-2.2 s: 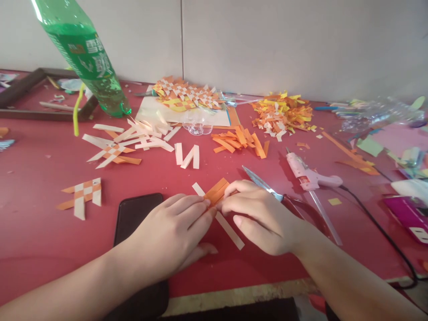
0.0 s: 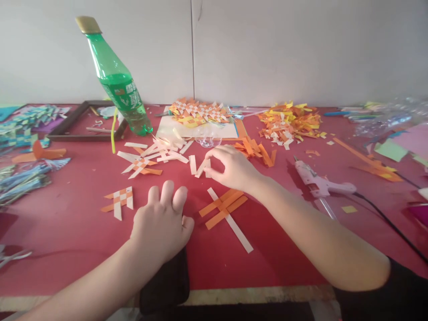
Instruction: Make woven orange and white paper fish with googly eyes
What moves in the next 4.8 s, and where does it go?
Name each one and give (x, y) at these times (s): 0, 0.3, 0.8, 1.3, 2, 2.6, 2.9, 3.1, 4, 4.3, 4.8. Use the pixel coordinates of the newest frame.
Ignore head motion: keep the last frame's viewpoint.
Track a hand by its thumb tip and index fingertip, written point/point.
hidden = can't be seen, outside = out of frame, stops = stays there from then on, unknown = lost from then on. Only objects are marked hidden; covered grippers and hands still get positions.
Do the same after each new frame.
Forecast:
folded white paper strip: (208, 168) (208, 165) (209, 163) (219, 137) (225, 197) (219, 204) (236, 203) (232, 205) (227, 203) (235, 213) (235, 213)
left hand: (179, 210)/(178, 196) (179, 210)/(178, 194) (180, 210)/(180, 195) (180, 209)/(181, 195) (222, 193)/(216, 186) (209, 188)/(208, 180) (213, 208)/(219, 198) (227, 227)/(224, 221) (224, 229)/(224, 223) stops
right hand: (207, 168)/(207, 162) (202, 172)/(206, 161) (217, 168)/(211, 165) (227, 143)/(227, 133) (237, 204)/(238, 194) (236, 217)/(223, 216) (242, 206)/(231, 205) (243, 208)/(234, 215) (237, 205)/(227, 204) (237, 206)/(226, 205) (238, 205)/(224, 200)

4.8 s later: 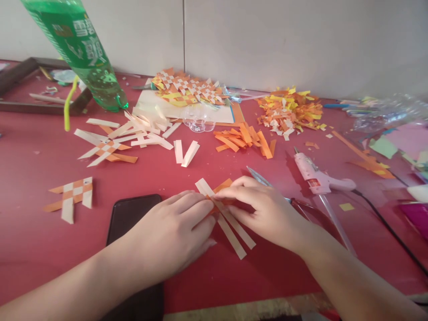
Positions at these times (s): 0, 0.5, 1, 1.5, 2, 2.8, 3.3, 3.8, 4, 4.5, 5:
left hand: (213, 235)/(211, 225) (213, 227)/(210, 225) (211, 226)/(210, 224) (212, 227)/(208, 226) (212, 227)/(211, 223) (211, 239)/(212, 218) (213, 239)/(213, 219) stops

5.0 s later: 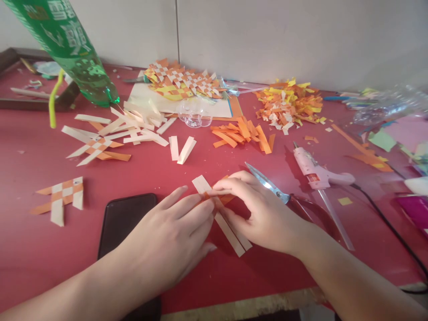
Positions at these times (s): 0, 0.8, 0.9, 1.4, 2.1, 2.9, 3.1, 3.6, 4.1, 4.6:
pink hot glue gun: (316, 173) (316, 173) (316, 173) (316, 173) (316, 173) (316, 173) (316, 173) (316, 173) (334, 165) (258, 179)
right hand: (226, 207)/(214, 192) (230, 209)/(213, 193) (230, 209)/(212, 192) (314, 161)/(310, 150) (220, 194)/(210, 192) stops

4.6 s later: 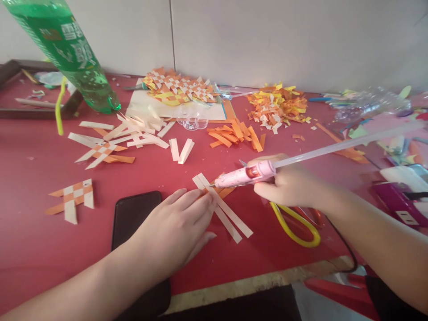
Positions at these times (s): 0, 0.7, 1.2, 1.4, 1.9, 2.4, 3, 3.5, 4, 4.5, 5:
pink hot glue gun: (251, 174) (248, 172) (244, 173) (247, 173) (261, 182) (257, 185) (254, 186) (246, 187) (246, 194) (305, 159) (312, 176)
left hand: (213, 227)/(216, 203) (212, 229)/(213, 207) (213, 231)/(213, 208) (213, 231)/(213, 207) (213, 229)/(215, 205) (213, 230)/(216, 205) (212, 229)/(214, 206) (213, 231)/(216, 203) (213, 231)/(215, 206) (212, 230)/(218, 201) (186, 214)/(208, 201)
right hand: (262, 183)/(264, 187) (260, 179)/(256, 185) (259, 178)/(246, 185) (260, 181)/(238, 186) (273, 190)/(245, 193) (271, 189)/(264, 195) (272, 189)/(274, 195) (263, 186)/(278, 193) (267, 191)/(275, 197) (319, 169)/(303, 155) (328, 174)/(313, 162)

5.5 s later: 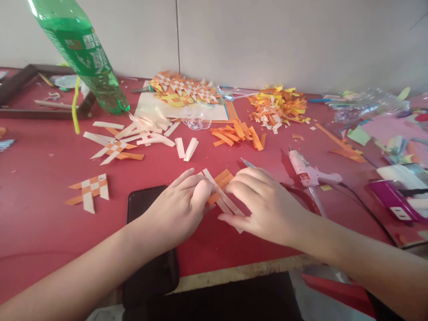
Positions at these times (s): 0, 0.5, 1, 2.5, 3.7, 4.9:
left hand: (201, 196)/(211, 197) (198, 198)/(213, 196) (205, 201)/(220, 195) (206, 210)/(219, 194) (209, 215)/(219, 201) (201, 206)/(210, 198)
right hand: (223, 208)/(231, 201) (226, 186)/(230, 191) (231, 183)/(234, 188) (232, 188)/(230, 192) (217, 183)/(211, 183) (217, 184)/(209, 180)

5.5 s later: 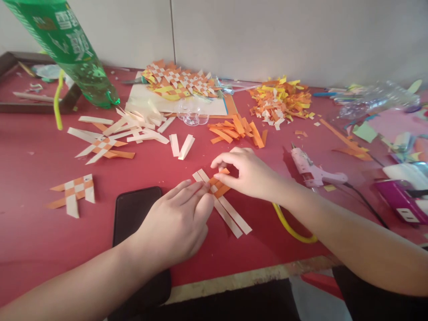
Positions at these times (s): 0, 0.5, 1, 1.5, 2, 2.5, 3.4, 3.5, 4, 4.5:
folded white paper strip: (186, 146) (186, 146) (186, 146) (186, 146) (208, 153) (236, 159) stops
left hand: (200, 213)/(210, 199) (203, 211)/(216, 194) (208, 218)/(220, 194) (207, 220)/(220, 196) (207, 218)/(217, 195) (205, 213)/(216, 201) (206, 210)/(215, 206) stops
right hand: (218, 174)/(215, 169) (219, 173)/(216, 172) (229, 167)/(228, 169) (202, 148)/(194, 151) (212, 145)/(208, 149) (239, 171)/(231, 170) (229, 180)/(220, 183) (228, 180)/(218, 181) (228, 185)/(217, 163) (230, 188)/(214, 165)

